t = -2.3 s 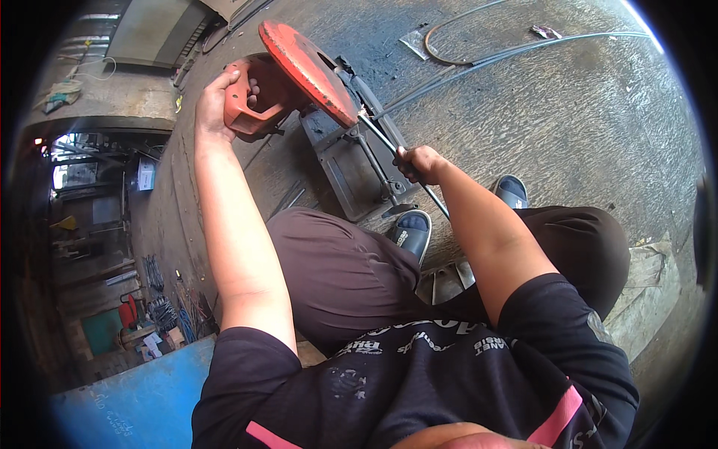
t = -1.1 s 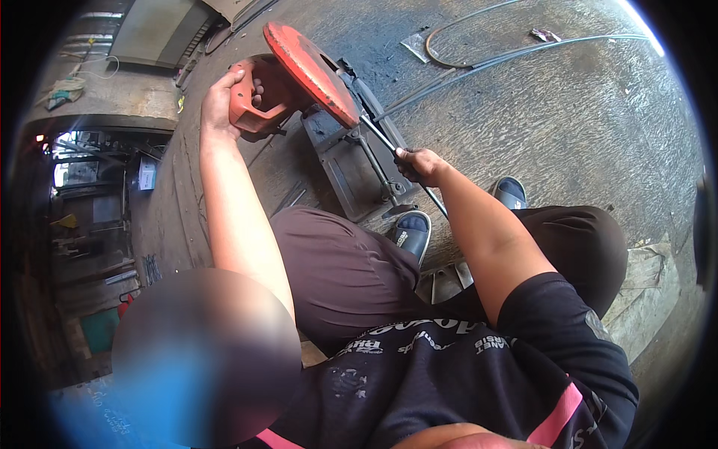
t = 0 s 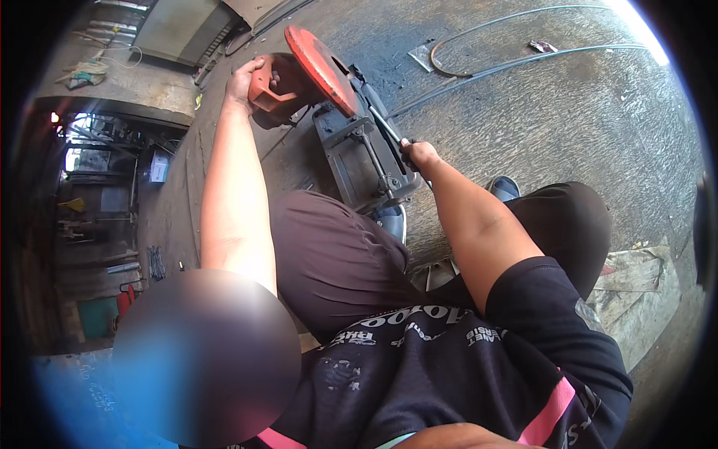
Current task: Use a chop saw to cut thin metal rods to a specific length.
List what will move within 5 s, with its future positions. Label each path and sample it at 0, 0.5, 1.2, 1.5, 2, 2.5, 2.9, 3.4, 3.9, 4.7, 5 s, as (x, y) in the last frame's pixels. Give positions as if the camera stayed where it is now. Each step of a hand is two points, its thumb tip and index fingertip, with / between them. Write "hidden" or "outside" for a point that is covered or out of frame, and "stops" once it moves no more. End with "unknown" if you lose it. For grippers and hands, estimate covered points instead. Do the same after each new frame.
short metal rod: (405, 148) (403, 154) (405, 162) (407, 163) (407, 163) (404, 161) (402, 161) (403, 158) (401, 158) stops
right hand: (400, 141)/(401, 153) (395, 145)/(395, 154) (393, 151)/(397, 155) (393, 150)/(399, 155) (393, 146)/(397, 156) (394, 145)/(391, 159) (392, 146)/(389, 159) (390, 146)/(392, 155) (385, 145)/(393, 153) stops

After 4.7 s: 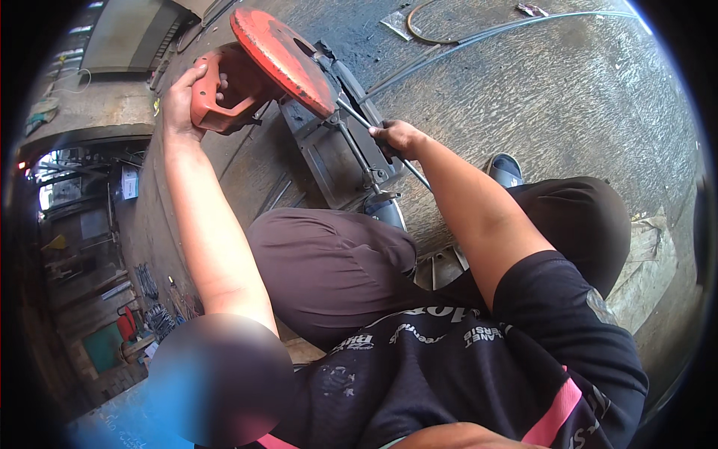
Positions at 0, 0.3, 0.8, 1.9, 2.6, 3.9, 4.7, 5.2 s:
short metal rod: (387, 143) (385, 140) (386, 140) (390, 147) (388, 144) (389, 144) (392, 145) (403, 65)
right hand: (370, 128)/(372, 139) (367, 130)/(376, 138) (367, 132)/(378, 137) (374, 128)/(371, 141) (369, 129)/(377, 137) (375, 125)/(374, 141) (374, 127)/(374, 141) (380, 39)/(381, 51)

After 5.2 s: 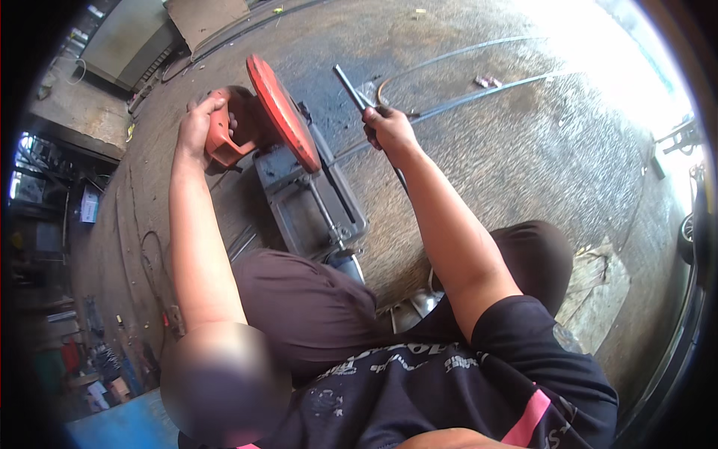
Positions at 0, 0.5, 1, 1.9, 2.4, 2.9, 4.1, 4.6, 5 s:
short metal rod: (379, 134) (417, 65) (408, 116) (396, 125) stops
right hand: (364, 110)/(362, 120) (363, 66)/(375, 72) (362, 137)/(367, 140) (350, 140)/(355, 143) stops

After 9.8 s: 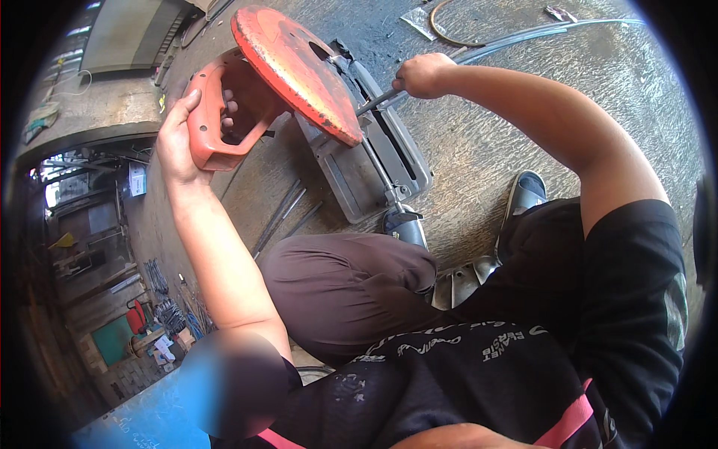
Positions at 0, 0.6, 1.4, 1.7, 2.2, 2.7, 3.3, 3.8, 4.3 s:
short metal rod: (455, 61) (459, 63) (461, 61) (462, 61) (486, 54) (380, 98) (295, 201) (298, 170) (294, 186)
orange chop saw: (294, 106) (295, 106) (294, 105) (295, 105) (295, 104) (286, 120) stops
left hand: (195, 91)/(216, 79) (194, 92)/(216, 79) (196, 90)/(215, 79) (194, 90)/(216, 79) (198, 90)/(213, 78) (176, 77)/(174, 55) (184, 186)/(194, 170) (75, 311)/(64, 169) (81, 307)/(46, 148)
right hand: (396, 84)/(408, 84) (397, 86)/(411, 87) (397, 87)/(410, 87) (396, 85)/(410, 86) (422, 62)/(435, 65) (352, 25)/(360, 72) (337, 238)/(341, 187) (347, 240)/(332, 228) (355, 255)/(342, 244)

